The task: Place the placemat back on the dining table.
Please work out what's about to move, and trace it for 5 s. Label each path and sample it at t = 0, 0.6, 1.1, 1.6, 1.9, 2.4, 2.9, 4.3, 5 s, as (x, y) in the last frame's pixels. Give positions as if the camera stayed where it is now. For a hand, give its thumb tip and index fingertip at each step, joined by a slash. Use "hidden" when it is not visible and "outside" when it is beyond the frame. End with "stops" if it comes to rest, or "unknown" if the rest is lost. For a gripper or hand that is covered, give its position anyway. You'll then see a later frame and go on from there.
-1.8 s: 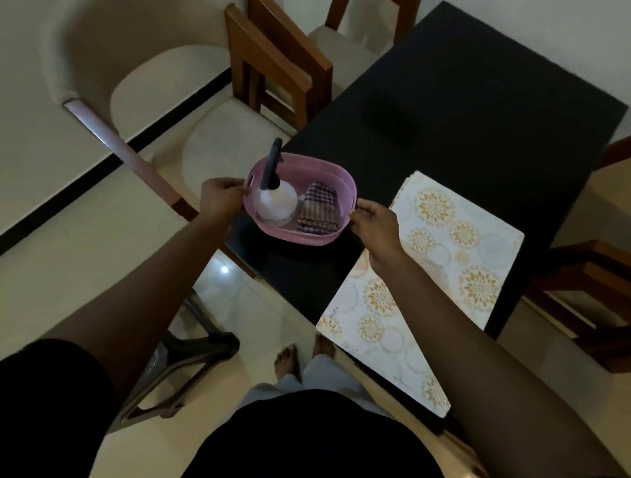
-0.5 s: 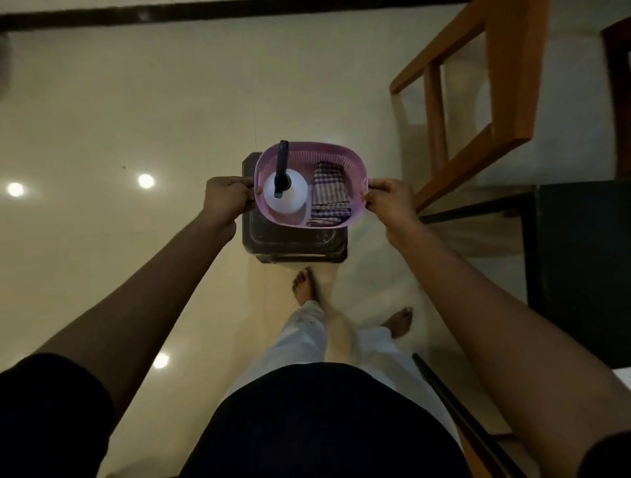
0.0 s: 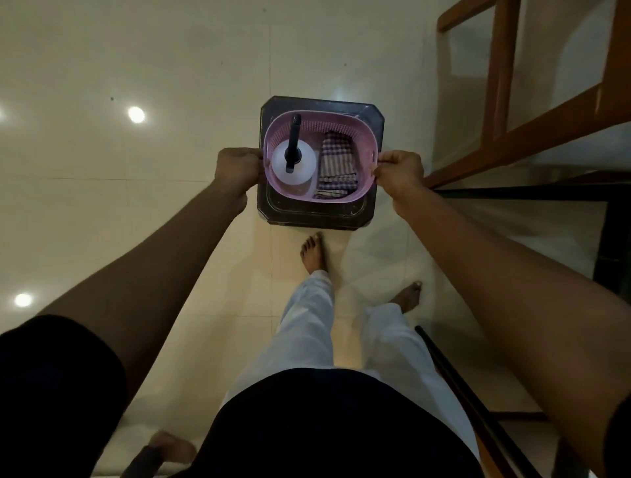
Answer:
left hand: (266, 174)/(272, 164) (304, 147)/(300, 122) outside outside outside outside outside outside outside
right hand: (372, 170)/(372, 162) (375, 176)/(379, 161) outside outside outside outside outside outside outside

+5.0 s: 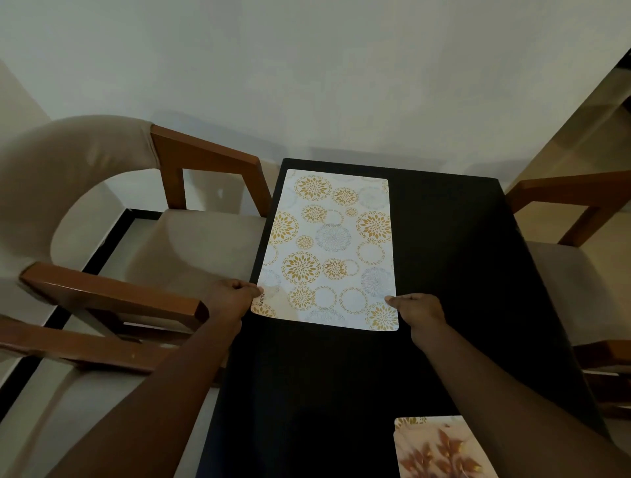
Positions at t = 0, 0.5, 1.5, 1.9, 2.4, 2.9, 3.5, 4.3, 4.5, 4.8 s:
purple floral placemat: (444, 449) (444, 449) (444, 449) outside outside outside outside outside outside (545, 387)
left hand: (260, 291)/(255, 292) (260, 293)/(255, 294) outside outside outside outside outside outside outside (440, 413)/(442, 404)
right hand: (383, 302)/(393, 305) (384, 301)/(392, 305) outside outside outside outside outside outside outside (626, 464)/(613, 448)

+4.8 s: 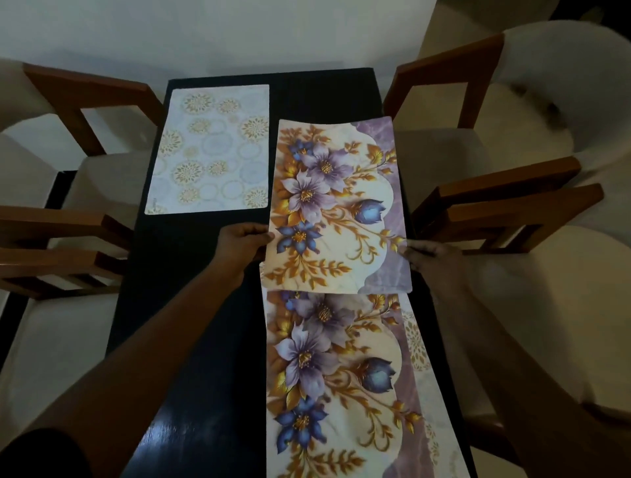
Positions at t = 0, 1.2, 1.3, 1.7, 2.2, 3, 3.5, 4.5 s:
purple floral placemat: (336, 205) (331, 140) stops
purple floral placemat: (345, 373) (345, 373) (345, 373) (345, 373) (345, 373) (345, 373) (340, 363) (233, 379)
left hand: (271, 239)/(273, 234) (284, 166)/(279, 168) (284, 165)/(279, 167) (284, 166)/(279, 168) (284, 167)/(279, 168) (277, 304)/(272, 298) (271, 425)/(263, 412) (148, 451)/(154, 439)
right hand: (400, 248)/(401, 244) (381, 166)/(383, 167) (380, 165)/(383, 166) (380, 166)/(382, 166) (382, 168)/(384, 169) (398, 316)/(399, 314) (403, 421)/(416, 395) (316, 395)/(316, 387)

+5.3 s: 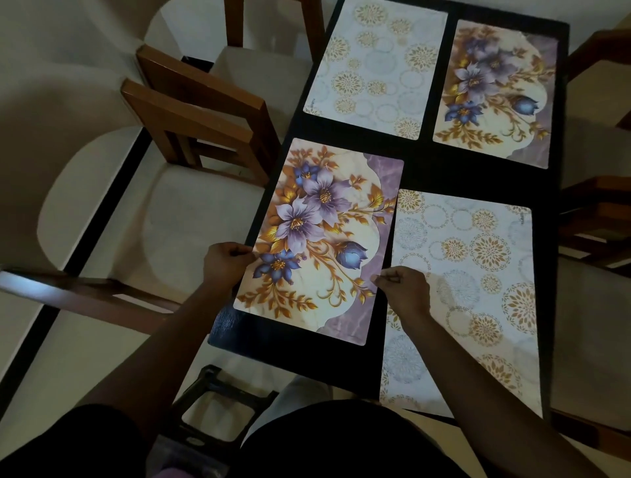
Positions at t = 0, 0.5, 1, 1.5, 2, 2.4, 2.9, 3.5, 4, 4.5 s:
white placemat with gold circles: (461, 296) (461, 296) (461, 296) (461, 296) (460, 301) (478, 276) (467, 269) (470, 272) stops
left hand: (253, 253)/(253, 254) (249, 253)/(250, 251) (250, 256)/(248, 253) (358, 332)/(356, 322) (413, 361)/(422, 347) (415, 335)/(421, 318) (400, 311)/(395, 310) (398, 313)/(390, 309) (391, 308)/(387, 303) (396, 313)/(393, 309)
right hand: (372, 277)/(380, 277) (370, 277)/(379, 278) (371, 277)/(379, 279) (460, 315)/(476, 308) (526, 374)/(543, 365) (557, 353)/(555, 347) (535, 340)/(537, 337) (538, 340)/(537, 335) (540, 342)/(538, 335) (536, 347)/(535, 336)

